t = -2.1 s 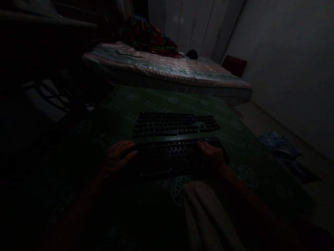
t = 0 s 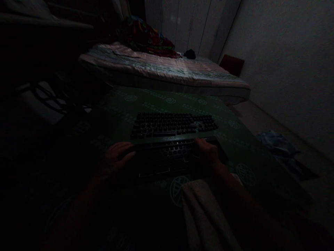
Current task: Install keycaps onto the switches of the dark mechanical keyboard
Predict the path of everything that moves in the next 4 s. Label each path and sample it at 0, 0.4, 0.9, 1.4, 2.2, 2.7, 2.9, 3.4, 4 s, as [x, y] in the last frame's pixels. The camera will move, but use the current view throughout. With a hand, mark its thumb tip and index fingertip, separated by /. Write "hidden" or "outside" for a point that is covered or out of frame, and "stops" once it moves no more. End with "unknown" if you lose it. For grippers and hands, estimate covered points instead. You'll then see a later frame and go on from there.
dark blue cleaning cloth: [198, 157] [203, 156] [197, 156] [197, 157] [213, 152] [211, 155] stops
right hand: [197, 148]/[195, 145] [200, 146]/[197, 144] [198, 148]/[196, 146] [194, 148]/[191, 145] [214, 140]/[211, 139] [209, 145]/[205, 142] [211, 143]/[207, 142] stops

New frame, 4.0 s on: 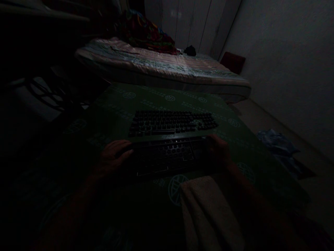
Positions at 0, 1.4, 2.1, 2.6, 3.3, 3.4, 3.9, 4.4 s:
dark blue cleaning cloth: [209, 153] [213, 151] [213, 150] [221, 153] [217, 150] [214, 152] [217, 154] [213, 151]
right hand: [210, 140]/[206, 139] [210, 138]/[212, 141] [211, 140]/[212, 141] [221, 141]/[221, 141] [213, 140]/[214, 141] [212, 140]/[213, 142] [214, 140]/[215, 142] [214, 141]/[212, 143]

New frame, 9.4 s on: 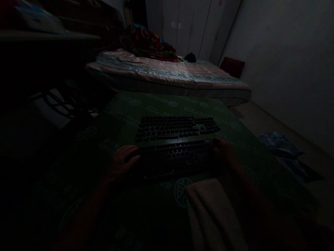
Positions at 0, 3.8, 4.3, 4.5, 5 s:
dark blue cleaning cloth: [215, 155] [178, 167] [175, 169] [175, 178] [177, 182]
right hand: [213, 144]/[210, 146] [175, 155]/[171, 154] [173, 161]/[168, 159] [172, 168]/[167, 167] [174, 167]/[171, 167]

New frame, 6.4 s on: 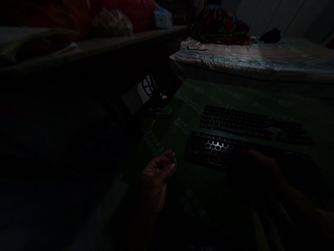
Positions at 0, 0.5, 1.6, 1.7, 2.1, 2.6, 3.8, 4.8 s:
dark blue cleaning cloth: [243, 176] [226, 164] [195, 149] [193, 152] [187, 156] [191, 161] [213, 159] [211, 158]
thin metal tool: hidden hidden hidden hidden hidden hidden [244, 165] [241, 153]
left hand: [175, 164]/[168, 162] [170, 150]/[168, 149] [193, 131]/[197, 129] [192, 131]/[196, 129] [193, 131]/[195, 129] [192, 130]/[195, 129] [211, 147]/[209, 142] [211, 149]/[210, 142]
right hand: [246, 162]/[239, 157] [227, 154]/[221, 151] [194, 146]/[192, 143] [192, 147]/[190, 144] [186, 150]/[185, 146] [190, 156]/[187, 154] [217, 147]/[214, 146] [218, 147]/[213, 145]

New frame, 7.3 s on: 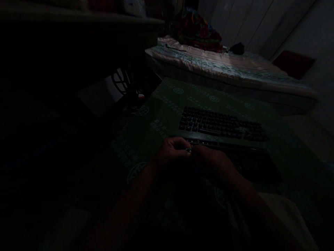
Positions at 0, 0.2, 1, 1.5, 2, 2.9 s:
dark blue cleaning cloth: [190, 167] [192, 168] [203, 171] [208, 168] [208, 169] [212, 177]
left hand: [192, 155]/[189, 149] [193, 157]/[191, 150] [177, 138]/[178, 137] stops
right hand: [197, 158]/[192, 156] [202, 159]/[196, 157] [210, 160]/[206, 160] [215, 159]/[211, 159] [216, 161]/[212, 161] [217, 167]/[211, 167]

